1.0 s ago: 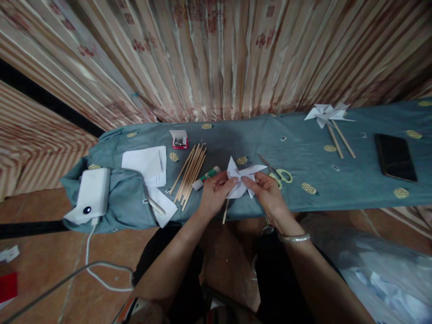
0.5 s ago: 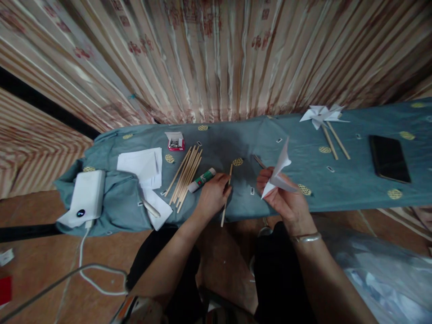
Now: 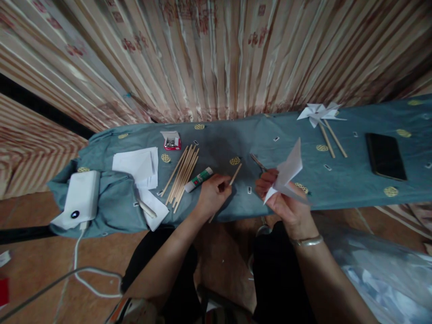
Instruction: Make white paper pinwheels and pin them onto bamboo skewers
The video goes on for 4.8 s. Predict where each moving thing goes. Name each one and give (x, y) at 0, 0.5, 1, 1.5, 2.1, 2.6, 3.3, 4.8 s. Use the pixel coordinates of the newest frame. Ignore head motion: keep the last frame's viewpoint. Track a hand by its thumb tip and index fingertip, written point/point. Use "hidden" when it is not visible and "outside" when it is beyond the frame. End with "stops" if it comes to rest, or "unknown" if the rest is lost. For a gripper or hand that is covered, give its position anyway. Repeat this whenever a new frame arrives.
white paper pinwheel: (283, 179) (242, 191) (241, 193) (244, 193) (250, 187) (250, 180) (244, 186) (238, 187)
bamboo skewer: (226, 190) (233, 193) (236, 198) (237, 201) (236, 202) (235, 199) (229, 205) (227, 213)
left hand: (229, 187)/(233, 182) (235, 193)/(231, 203) (237, 198)/(230, 212) (237, 200)/(231, 213) (239, 197)/(234, 212) (235, 203)/(242, 194) (235, 207)/(238, 207) (232, 214)/(236, 217)
right hand: (276, 178)/(275, 179) (251, 191)/(245, 189) (255, 196)/(247, 188) (258, 196)/(249, 190) (258, 188)/(253, 184) (250, 181)/(250, 181) (242, 190)/(244, 186) (236, 188)/(237, 186)

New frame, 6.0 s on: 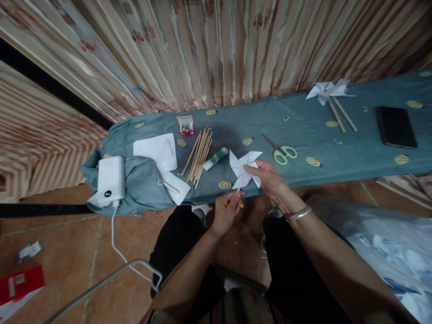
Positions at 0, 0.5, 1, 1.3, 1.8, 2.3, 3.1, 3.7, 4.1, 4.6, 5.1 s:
white paper pinwheel: (244, 168) (242, 168) (252, 161) (253, 156) (263, 140) stops
bamboo skewer: (239, 191) (238, 191) (244, 185) (245, 179) (255, 164) stops
left hand: (242, 190)/(247, 196) (242, 191)/(246, 196) (245, 191)/(247, 192) (247, 186)/(247, 188) (258, 171)/(257, 173) stops
right hand: (241, 167)/(243, 168) (240, 168)/(242, 168) (250, 159)/(249, 162) (262, 151)/(258, 158) (276, 143)/(276, 147) (276, 145)/(276, 148) (270, 149)/(273, 151) (266, 151)/(265, 160) (298, 136)/(300, 141) (277, 145)/(280, 148) (274, 148)/(277, 152)

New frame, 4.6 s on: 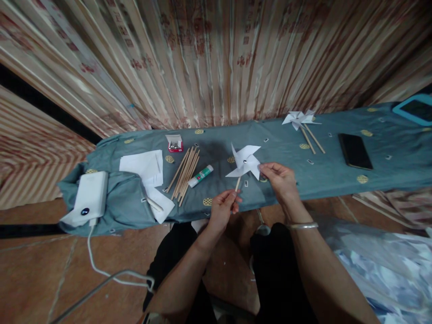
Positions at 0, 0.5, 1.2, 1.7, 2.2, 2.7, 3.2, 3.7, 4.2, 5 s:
white paper pinwheel: (244, 161) (243, 161) (243, 161) (243, 162) (242, 160) (242, 161) (253, 166) (249, 165) (246, 163) (244, 162)
right hand: (256, 166)/(260, 168) (252, 169)/(256, 172) (250, 172)/(253, 175) (252, 167)/(253, 176) (246, 171)/(247, 177) (243, 172)/(243, 182) (266, 161)/(268, 164) (259, 167)/(263, 168) (253, 169)/(256, 170) (252, 170)/(251, 172)

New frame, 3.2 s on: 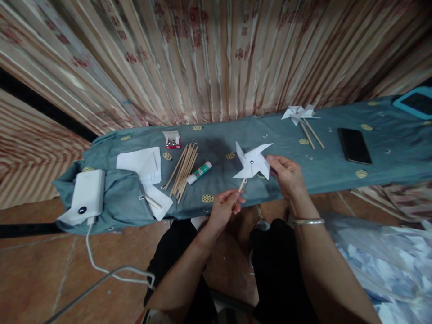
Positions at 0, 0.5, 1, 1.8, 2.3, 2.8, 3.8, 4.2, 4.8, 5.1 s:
white paper pinwheel: (252, 162) (248, 161) (244, 159) (243, 158) (253, 164) (251, 163) (244, 159) (242, 159) (253, 163) (250, 162)
right hand: (265, 157)/(267, 160) (258, 163)/(262, 164) (251, 165)/(255, 166) (251, 165)/(250, 168) (260, 161)/(260, 162) (254, 162)/(257, 164) (250, 164)/(251, 172) (262, 160)/(261, 169) (262, 160)/(261, 165) (259, 162)/(259, 169)

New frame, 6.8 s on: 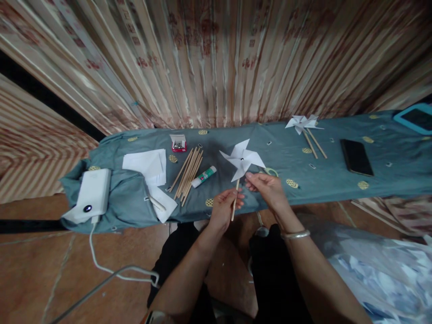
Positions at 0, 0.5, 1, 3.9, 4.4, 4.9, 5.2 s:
white paper pinwheel: (242, 159) (229, 150) (234, 148) (295, 127) stops
bamboo skewer: (237, 189) (231, 179) (234, 175) hidden (302, 149) stops
left hand: (241, 189)/(242, 191) (234, 179)/(234, 179) (234, 176)/(234, 175) (219, 201)/(224, 203) unknown
right hand: (246, 174)/(247, 184) (232, 192)/(234, 196) (233, 186)/(234, 194) unknown

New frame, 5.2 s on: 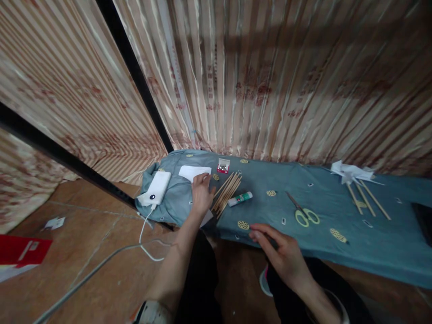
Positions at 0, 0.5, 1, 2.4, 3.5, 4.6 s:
white paper square: (194, 173) (195, 174) (196, 174) (257, 198) (274, 212) (269, 209)
left hand: (212, 187)/(213, 176) (203, 184)/(204, 181) (204, 188)/(203, 177) (254, 207)/(257, 209) (270, 221)/(273, 208) (258, 219)/(263, 216)
right hand: (255, 233)/(247, 228) (267, 223)/(260, 220) (261, 221)/(253, 220) (266, 210)/(270, 196) (283, 216)/(278, 218) (275, 205)/(273, 208)

